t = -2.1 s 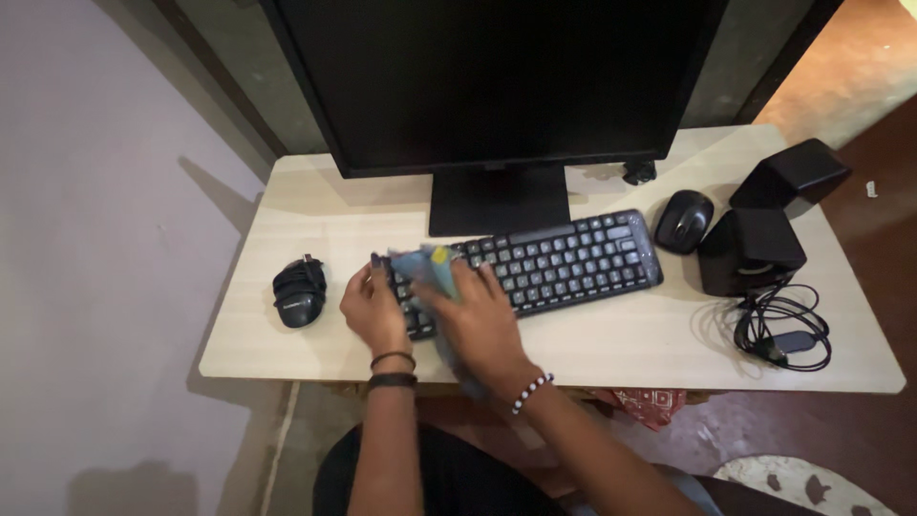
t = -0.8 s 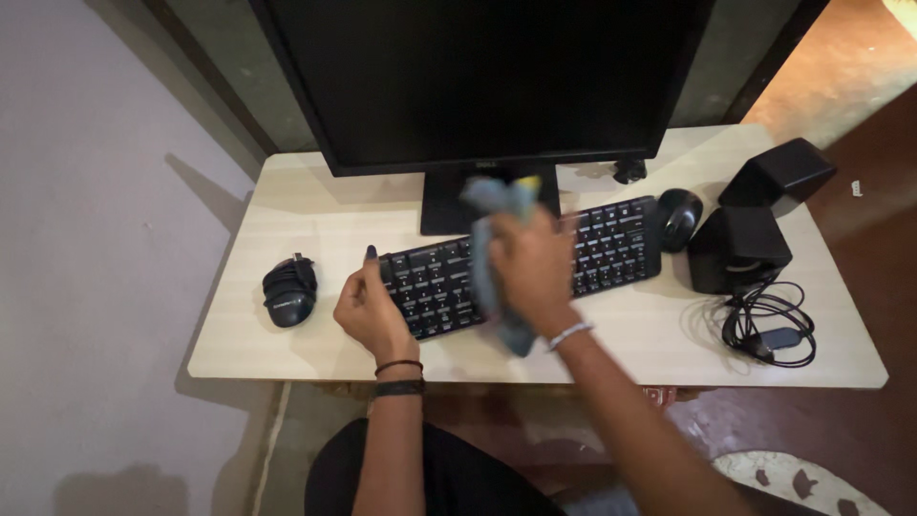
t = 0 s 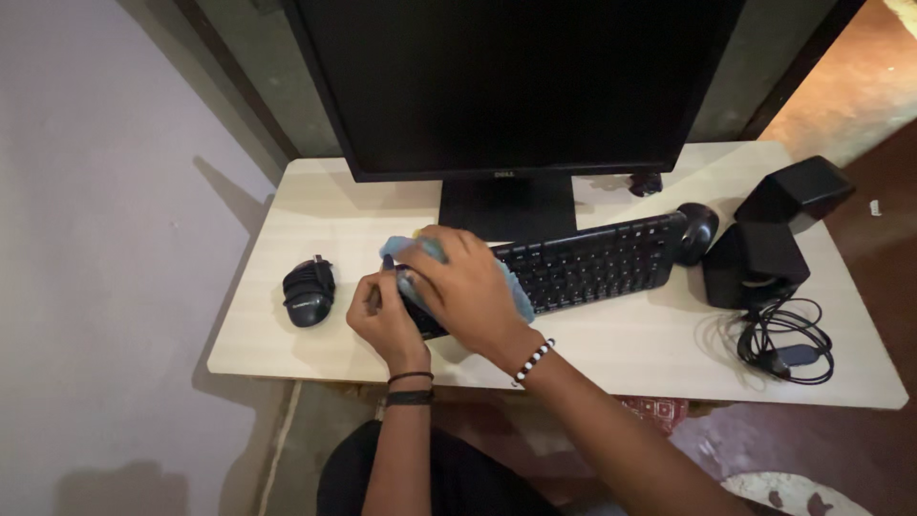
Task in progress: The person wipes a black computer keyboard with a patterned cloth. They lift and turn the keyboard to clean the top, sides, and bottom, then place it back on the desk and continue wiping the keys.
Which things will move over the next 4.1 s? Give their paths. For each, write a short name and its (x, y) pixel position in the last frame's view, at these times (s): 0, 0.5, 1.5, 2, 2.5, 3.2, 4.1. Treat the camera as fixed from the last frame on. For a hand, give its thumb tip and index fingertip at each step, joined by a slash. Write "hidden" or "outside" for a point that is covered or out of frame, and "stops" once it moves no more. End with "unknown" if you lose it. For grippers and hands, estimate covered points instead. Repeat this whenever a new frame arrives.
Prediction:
black computer keyboard: (542, 275) (528, 274) (521, 275) (527, 273) (528, 270) (531, 269) (557, 263)
blue patterned cloth: (447, 272) (595, 250) (586, 248) (415, 285) (580, 261) (462, 277) (534, 239)
left hand: (388, 272)/(399, 281) (390, 259)/(405, 278) (384, 271)/(395, 278) (396, 287)/(407, 281) (397, 274)/(402, 265) (400, 281)/(392, 253) (396, 248)/(420, 265)
right hand: (412, 277)/(405, 255) (606, 214)/(610, 212) (592, 254)/(586, 201) (425, 333)/(397, 288) (594, 255)/(584, 219) (473, 338)/(456, 288) (560, 259)/(540, 232)

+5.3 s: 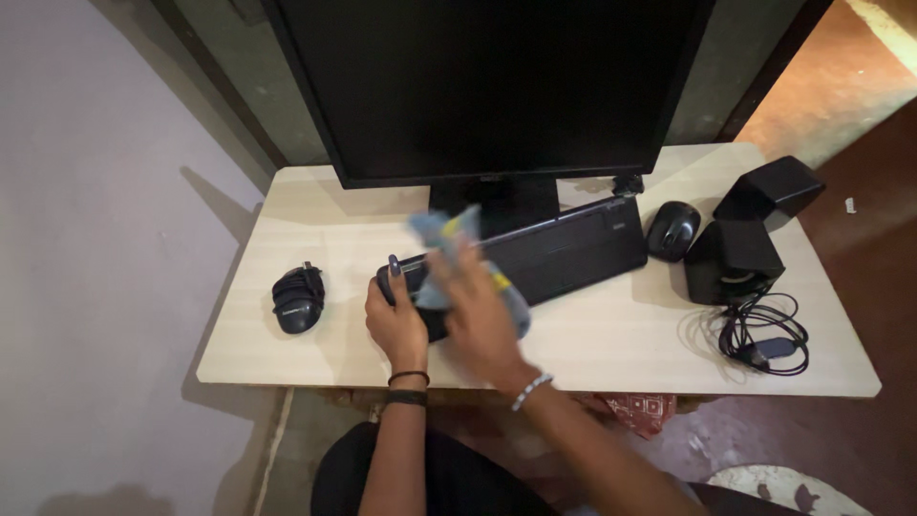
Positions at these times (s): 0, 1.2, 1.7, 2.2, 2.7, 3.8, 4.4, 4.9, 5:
black computer keyboard: (519, 265) (501, 260) (500, 267) (488, 260) (493, 255) (496, 257) (497, 260) (524, 250) (523, 251)
blue patterned cloth: (458, 264) (437, 303) (574, 239) (512, 236) (422, 260) (392, 305) (533, 242) (539, 234) (543, 232)
left hand: (396, 268)/(399, 278) (377, 281)/(395, 280) (385, 276)/(399, 278) (358, 272)/(382, 250) (343, 284)/(383, 251) (326, 297)/(372, 253) (331, 289)/(383, 258) (405, 264)/(397, 236) (437, 271)/(418, 242)
right hand: (460, 308)/(433, 252) (419, 346)/(395, 311) (590, 247)/(594, 221) (510, 259)/(514, 247) (455, 282)/(427, 262) (431, 329)/(399, 324) (556, 284)/(533, 237) (557, 245)/(543, 230) (562, 243)/(549, 227)

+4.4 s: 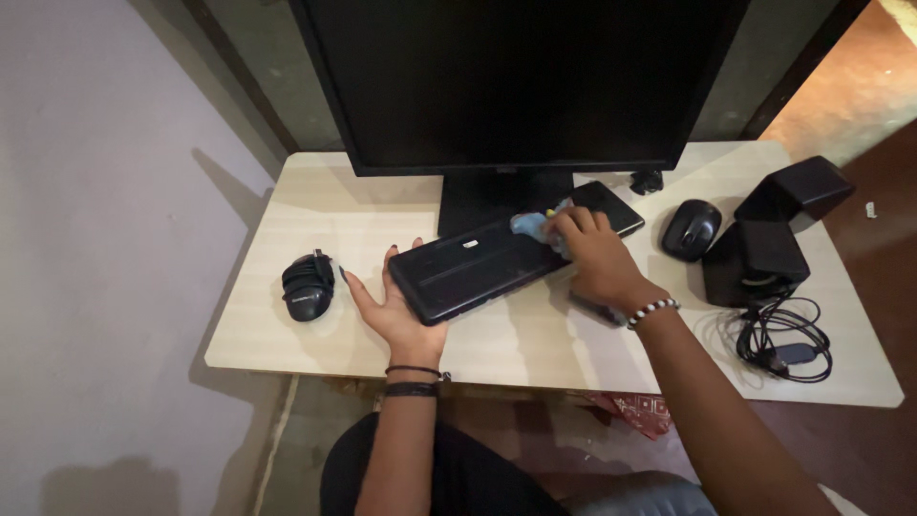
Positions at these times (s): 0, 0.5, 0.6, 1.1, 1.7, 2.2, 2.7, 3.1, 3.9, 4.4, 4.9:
black computer keyboard: (513, 252) (544, 242) (542, 243) (542, 235) (533, 238) (519, 250) (487, 254) (489, 260) (496, 259) (503, 251) (494, 237)
blue patterned cloth: (550, 235) (558, 227) (562, 224) (525, 200) (508, 210) (598, 181) (454, 304) (591, 214) (474, 261) (604, 203) (427, 281)
left hand: (343, 276)/(396, 246) (421, 252)/(413, 224) (453, 261)/(435, 231) (460, 262)/(448, 267) (445, 255)/(433, 273) (412, 252)/(414, 280) (372, 244)/(381, 284) (384, 245)/(390, 291) (387, 250)/(395, 285) (407, 259)/(412, 257) (388, 262)/(395, 243)
right hand: (572, 278)/(550, 230) (576, 238)/(562, 222) (581, 236)/(568, 220) (540, 238)/(526, 207) (517, 246)/(501, 219) (585, 237)/(592, 163) (447, 344)/(418, 318) (595, 258)/(580, 222) (509, 297)/(480, 273) (588, 260)/(587, 210) (423, 335)/(399, 293)

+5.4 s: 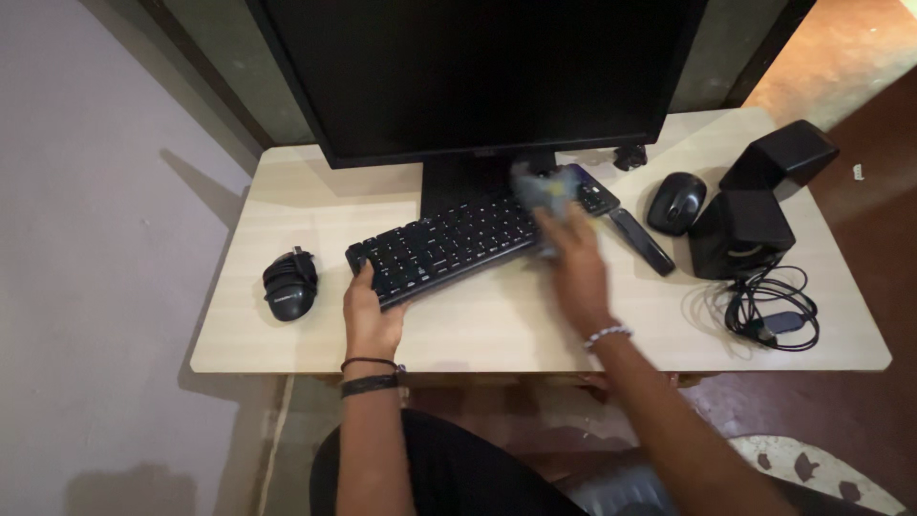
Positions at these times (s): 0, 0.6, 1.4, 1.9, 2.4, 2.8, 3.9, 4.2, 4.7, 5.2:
black computer keyboard: (481, 234) (480, 240) (499, 249) stops
blue patterned cloth: (547, 195) (486, 256) (488, 249) (476, 244) (487, 260) (488, 263) (489, 264) (489, 264) (484, 260) (479, 260)
black plastic battery cover: (642, 241) (642, 241) (642, 241) (642, 241) (660, 282) (661, 301) (623, 219) (621, 218) (619, 223) (617, 227)
left hand: (366, 262)/(383, 249) (361, 264)/(377, 253) (392, 258)/(370, 260) (481, 261)/(455, 222) (478, 267)/(465, 227) (479, 272)/(467, 230) (480, 272)/(467, 229) (480, 271)/(469, 229) (476, 263)/(454, 230) (433, 239)/(445, 237)
right hand: (544, 253)/(531, 211) (462, 292)/(451, 255) (495, 269)/(486, 236) (512, 233)/(480, 229) (651, 278)/(647, 256) (633, 292)/(643, 267) (623, 235)/(636, 218) (623, 228)/(629, 203) (591, 223)/(599, 195) (552, 223)/(552, 221)

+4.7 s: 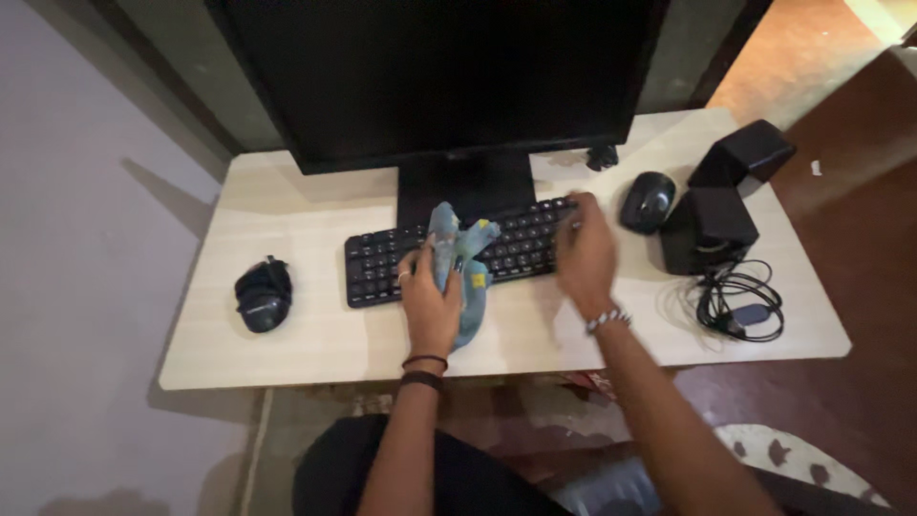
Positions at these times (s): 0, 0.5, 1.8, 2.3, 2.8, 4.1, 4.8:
blue patterned cloth: (461, 264) (457, 264) (401, 260) (499, 245) (416, 249) (518, 243) (369, 262)
left hand: (454, 267)/(431, 235) (409, 244)/(422, 242) (424, 278)/(390, 253) (489, 279)/(488, 241) (428, 269)/(395, 238) (499, 291)/(512, 252) (370, 290)/(327, 269)
right hand: (566, 224)/(573, 197) (528, 225)/(528, 223) (433, 283)/(430, 255) (507, 266)/(521, 225) (447, 269)/(428, 235) (520, 275)/(547, 232) (397, 320)/(365, 286)

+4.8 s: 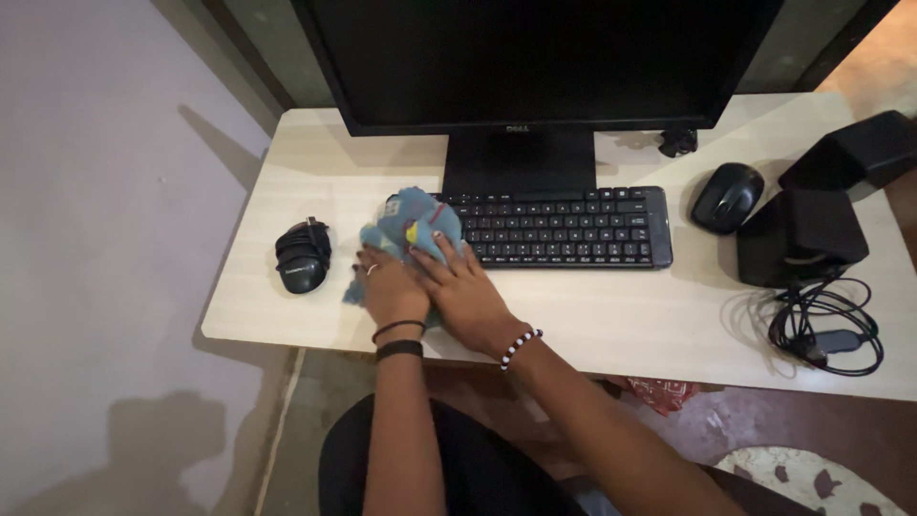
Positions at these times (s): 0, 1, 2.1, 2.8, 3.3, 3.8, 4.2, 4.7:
black computer keyboard: (530, 229) (530, 229) (518, 239) (518, 240) (550, 218) (576, 212) (566, 210) (540, 217)
blue patterned cloth: (410, 235) (444, 214) (538, 237) (467, 248) (487, 225) (503, 221) (482, 210) (544, 205)
left hand: (407, 263)/(366, 237) (427, 248)/(397, 217) (479, 251)/(437, 271) (414, 255)/(436, 243) (445, 235)/(444, 237) (452, 229)/(386, 213) (429, 232)/(418, 224) (401, 235)/(408, 248)
right hand: (433, 298)/(404, 260) (457, 279)/(440, 231) (573, 218)/(559, 190) (448, 291)/(437, 237) (496, 239)/(485, 216) (521, 225)/(502, 198) (493, 224)/(462, 195) (547, 215)/(534, 187)

